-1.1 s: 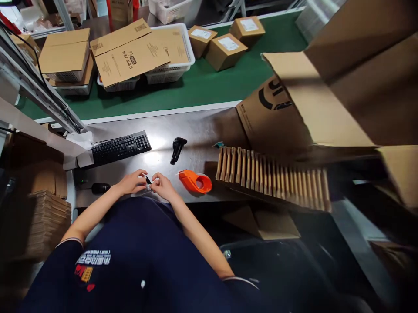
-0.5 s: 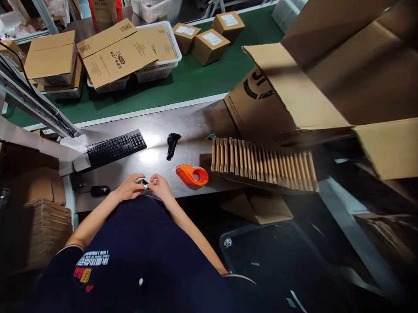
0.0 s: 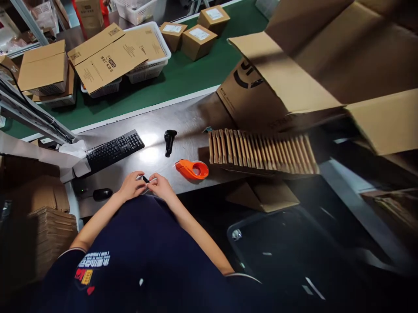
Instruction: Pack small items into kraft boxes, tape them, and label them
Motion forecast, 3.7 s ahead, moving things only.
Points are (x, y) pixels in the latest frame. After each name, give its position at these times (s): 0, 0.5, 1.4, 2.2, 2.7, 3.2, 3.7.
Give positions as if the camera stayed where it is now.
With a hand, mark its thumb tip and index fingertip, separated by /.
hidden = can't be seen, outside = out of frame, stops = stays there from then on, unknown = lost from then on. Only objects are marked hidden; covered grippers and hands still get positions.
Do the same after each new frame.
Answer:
small black item in clear wrapping: (144, 179) (145, 182) (143, 184) (144, 180) (145, 178) (148, 187) (145, 180)
left hand: (143, 188)/(145, 187) (143, 192)/(145, 193) (141, 192)/(141, 194) (144, 189)/(146, 188) (145, 188)/(145, 185) (144, 192)/(146, 189) (148, 186)/(147, 169)
right hand: (147, 185)/(149, 181) (150, 187)/(152, 183) (149, 186)/(152, 186) (149, 186)/(150, 181) (146, 182)/(154, 178) (152, 180)/(155, 176) (155, 178)/(161, 175)

